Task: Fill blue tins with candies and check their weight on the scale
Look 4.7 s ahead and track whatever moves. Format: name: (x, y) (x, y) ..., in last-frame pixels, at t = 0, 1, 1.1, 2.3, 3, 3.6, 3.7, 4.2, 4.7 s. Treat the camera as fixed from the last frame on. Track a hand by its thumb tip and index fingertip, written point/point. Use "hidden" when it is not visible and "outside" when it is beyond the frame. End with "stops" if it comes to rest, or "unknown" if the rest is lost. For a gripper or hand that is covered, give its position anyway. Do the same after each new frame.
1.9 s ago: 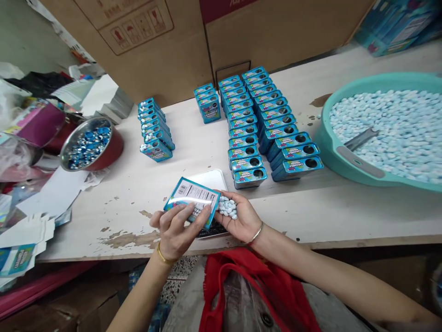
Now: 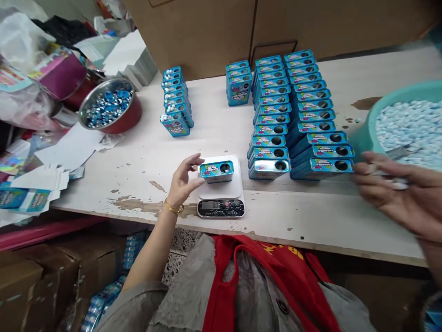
blue candy tin: (217, 172) (211, 173) (212, 172) (213, 174) (232, 92) (238, 96) stops
blue candy tin: (175, 125) (175, 125) (175, 125) (175, 125) (175, 125) (171, 122) (175, 125) (220, 171) (218, 172)
handful of pale blue candies: hidden hidden hidden hidden hidden hidden (268, 211) (273, 226) (268, 219)
left hand: (204, 179)/(200, 156) (182, 178)/(182, 171) (182, 179)/(183, 172) (178, 180)/(179, 175) (228, 98)/(231, 87) (173, 126)/(172, 124) (177, 128)/(178, 128) (228, 173)/(227, 167) (179, 177)/(176, 166)

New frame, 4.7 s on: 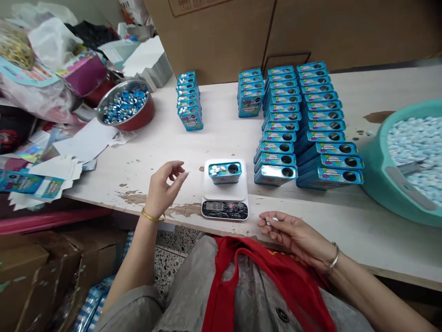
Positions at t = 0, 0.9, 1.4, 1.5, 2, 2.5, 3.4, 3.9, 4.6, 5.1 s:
blue candy tin: (225, 172) (224, 170) (224, 170) (231, 179) (224, 171) stops
handful of pale blue candies: (271, 222) (249, 183) (231, 192) (233, 192) (246, 192) (255, 194) (276, 222) (261, 203) (279, 216) (283, 242)
left hand: (187, 174)/(186, 164) (211, 176)/(216, 166) (221, 184)/(224, 161) (224, 183)/(231, 166) (223, 185)/(237, 185) (221, 177)/(220, 162) (269, 222)/(269, 222) (248, 195)/(253, 195) (197, 163)/(199, 158) (278, 234)/(277, 228)
right hand: (266, 219)/(263, 218) (242, 182)/(239, 182) (237, 182)/(226, 183) (239, 180)/(230, 180) (238, 180)/(234, 178) (251, 185)/(245, 183) (266, 208)/(258, 201) (259, 194)/(255, 187) (272, 204)/(261, 198) (276, 226)/(285, 252)

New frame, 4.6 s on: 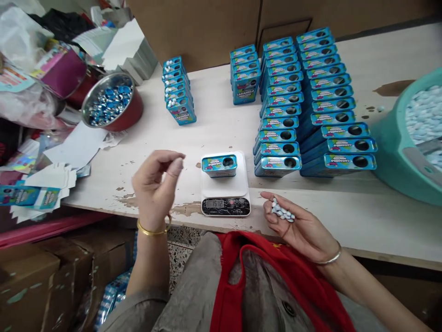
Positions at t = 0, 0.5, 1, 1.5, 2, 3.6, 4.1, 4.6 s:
blue candy tin: (220, 166) (220, 166) (220, 166) (221, 168) (220, 169) (218, 163) (241, 84) (245, 94)
blue candy tin: (181, 111) (181, 111) (181, 111) (181, 111) (181, 111) (181, 111) (181, 111) (173, 107)
handful of pale blue candies: (282, 212) (288, 241) (277, 230) (278, 226) (277, 223) (268, 218) (270, 215) (272, 212)
left hand: (187, 166)/(189, 160) (283, 232)/(282, 225) (229, 176)/(230, 169) (219, 178)/(218, 157) (182, 165)/(183, 159) (224, 170)/(226, 152) (238, 89)/(239, 71) (177, 111)/(179, 112)
right hand: (274, 200)/(262, 194) (280, 224)/(291, 251) (269, 211)/(260, 223) (268, 210)/(259, 218) (269, 210)/(259, 208) (256, 197)/(243, 207) unknown

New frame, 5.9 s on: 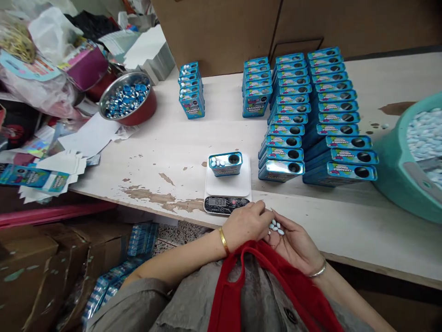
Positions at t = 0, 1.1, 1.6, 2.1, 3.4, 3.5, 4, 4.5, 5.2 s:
blue candy tin: (226, 164) (226, 164) (226, 164) (226, 164) (228, 149) (235, 126) (254, 106) stops
blue candy tin: (193, 105) (193, 105) (193, 105) (193, 105) (193, 105) (193, 105) (193, 105) (197, 110) (228, 168)
handful of pale blue candies: (276, 227) (271, 203) (275, 206) (274, 206) (264, 205) (262, 203) (271, 200) (272, 203) (281, 225)
left hand: (269, 223)/(267, 220) (214, 151)/(220, 143) (203, 153)/(209, 145) (194, 159)/(198, 153) (234, 151)/(236, 135) (241, 130)/(243, 114) (240, 93)/(236, 76) (203, 112)/(199, 114) (273, 226)/(276, 218)
right hand: (268, 214)/(266, 208) (268, 191)/(261, 188) (271, 194)/(263, 190) (271, 195)/(264, 191) (259, 191)/(249, 194) (257, 189)/(248, 193) (266, 184)/(258, 188) (266, 192)/(258, 192) (272, 203)/(266, 207)

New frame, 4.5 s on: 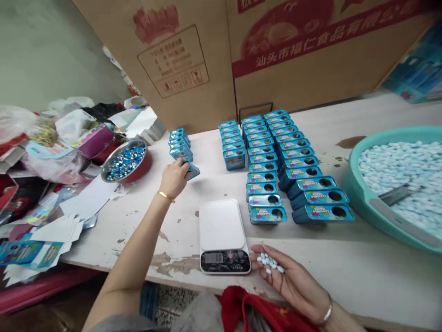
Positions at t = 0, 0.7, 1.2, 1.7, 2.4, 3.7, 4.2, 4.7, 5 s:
blue candy tin: (189, 171) (221, 225) (221, 225) (221, 225) (221, 225) (220, 221) (234, 163) (236, 168) (236, 168)
blue candy tin: (181, 153) (181, 153) (181, 153) (181, 153) (181, 153) (181, 153) (181, 153) (180, 154) (211, 203)
handful of pale blue candies: (270, 263) (286, 293) (281, 294) (269, 285) (254, 265) (265, 262) (266, 253) (262, 251) (272, 265)
left hand: (193, 173)/(190, 174) (278, 296)/(280, 282) (272, 288)/(271, 282) (218, 251)/(218, 241) (227, 246)/(229, 246) (226, 228)/(222, 207) (236, 167)/(236, 155) (183, 156)/(183, 155) (215, 203)/(209, 202)
right hand: (261, 250)/(255, 250) (271, 263)/(265, 269) (266, 274)/(261, 270) (262, 269)/(251, 262) (251, 247)/(236, 243) (259, 240)/(244, 238) (260, 233)/(246, 233) (256, 232)/(243, 234) (264, 244)/(251, 242)

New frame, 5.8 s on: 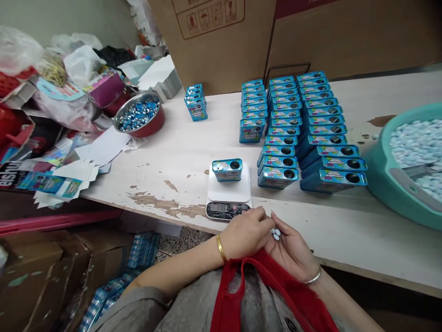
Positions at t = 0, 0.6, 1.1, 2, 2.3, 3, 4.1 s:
handful of pale blue candies: (276, 234) (270, 225) (257, 190) (248, 184) (255, 187) (267, 215) (259, 206)
left hand: (269, 231)/(269, 229) (262, 219)/(265, 216) (225, 178)/(215, 154) (222, 181)/(236, 178) (222, 180)/(225, 166) (264, 223)/(267, 216) (236, 166)/(238, 165)
right hand: (266, 215)/(260, 211) (262, 210)/(259, 204) (253, 178)/(242, 177) (245, 172)/(242, 166) (253, 177)/(251, 172) (260, 201)/(252, 195) (258, 196)/(252, 191)

